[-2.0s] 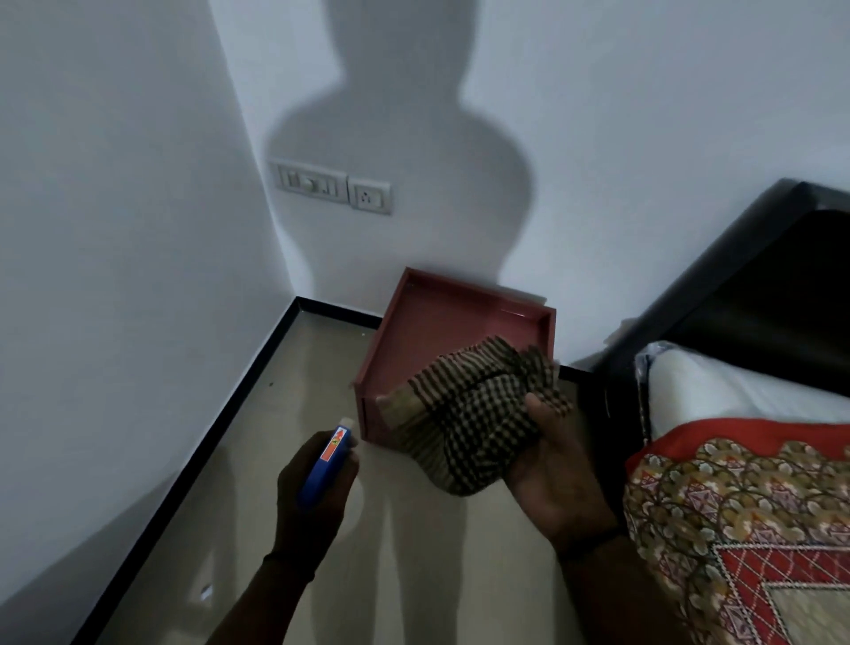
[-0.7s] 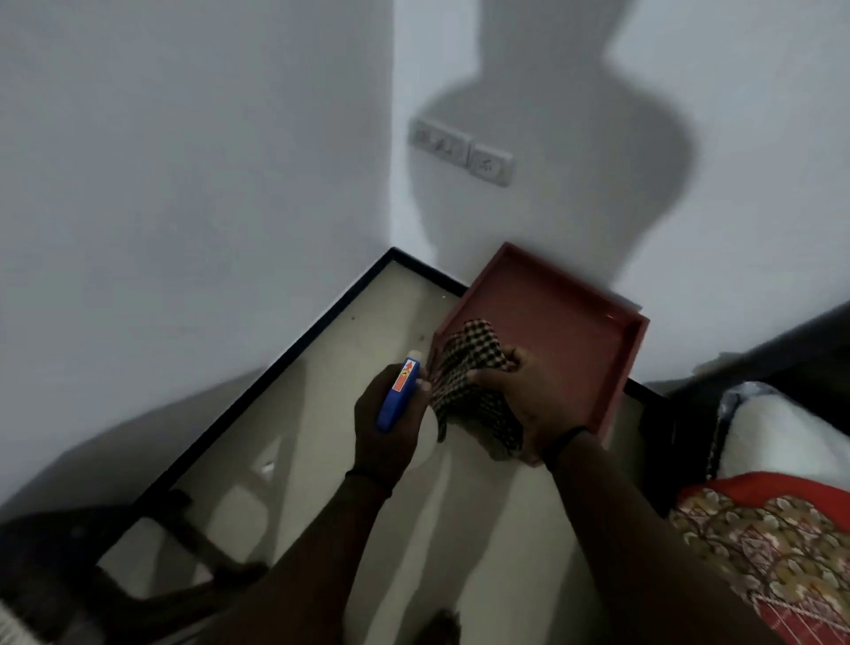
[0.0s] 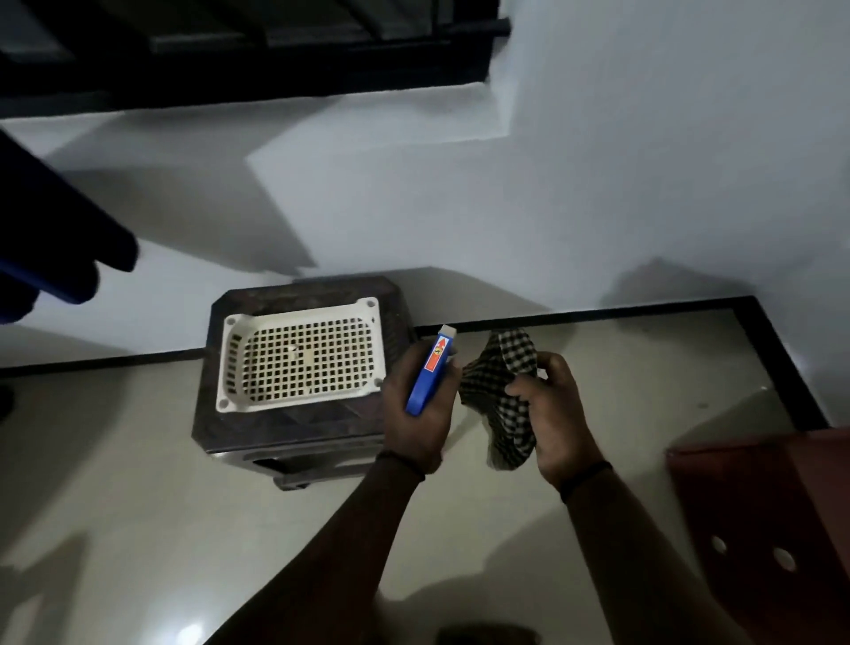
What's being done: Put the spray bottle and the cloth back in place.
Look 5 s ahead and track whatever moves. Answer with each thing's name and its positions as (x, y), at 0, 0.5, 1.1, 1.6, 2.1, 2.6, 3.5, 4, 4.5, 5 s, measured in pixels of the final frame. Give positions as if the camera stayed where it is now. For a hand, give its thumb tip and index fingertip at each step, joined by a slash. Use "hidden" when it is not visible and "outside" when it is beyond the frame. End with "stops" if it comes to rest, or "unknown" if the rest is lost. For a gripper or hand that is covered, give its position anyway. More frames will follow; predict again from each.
spray bottle with blue trigger head: (430, 378) (225, 319) (221, 332) (226, 342) stops
checkered cloth: (502, 395) (318, 315) (299, 329) (293, 340) (288, 321) (305, 324) (283, 294) (308, 350) (311, 336) (323, 333)
left hand: (450, 360)/(445, 339) (238, 300)/(229, 276) (230, 313)/(200, 300) (278, 339)/(246, 304) (231, 303)/(235, 280) (231, 302)/(239, 312) (260, 277)/(257, 271) (302, 386)/(305, 373) (286, 351)/(284, 330) (317, 347)/(298, 322)
right hand: (504, 385)/(511, 363) (328, 314)/(346, 292) (305, 293)/(311, 292) (306, 320)/(295, 303) (353, 318)/(349, 318) (354, 291)/(367, 303) (316, 262)/(296, 248) (342, 383)/(332, 375) (323, 319)/(320, 305) (336, 355)/(330, 335)

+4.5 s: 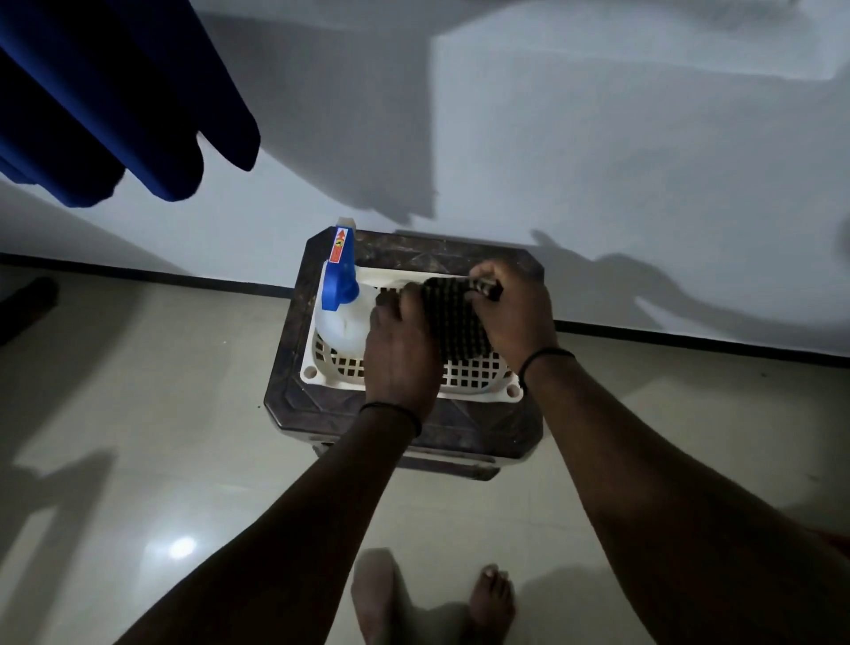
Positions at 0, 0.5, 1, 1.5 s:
left hand: (417, 328)/(419, 300) (442, 327)/(422, 290) (427, 351)/(420, 307) (382, 408)/(360, 338)
right hand: (472, 296)/(471, 276) (468, 345)/(460, 316) (473, 369)/(465, 322) (442, 420)/(463, 341)

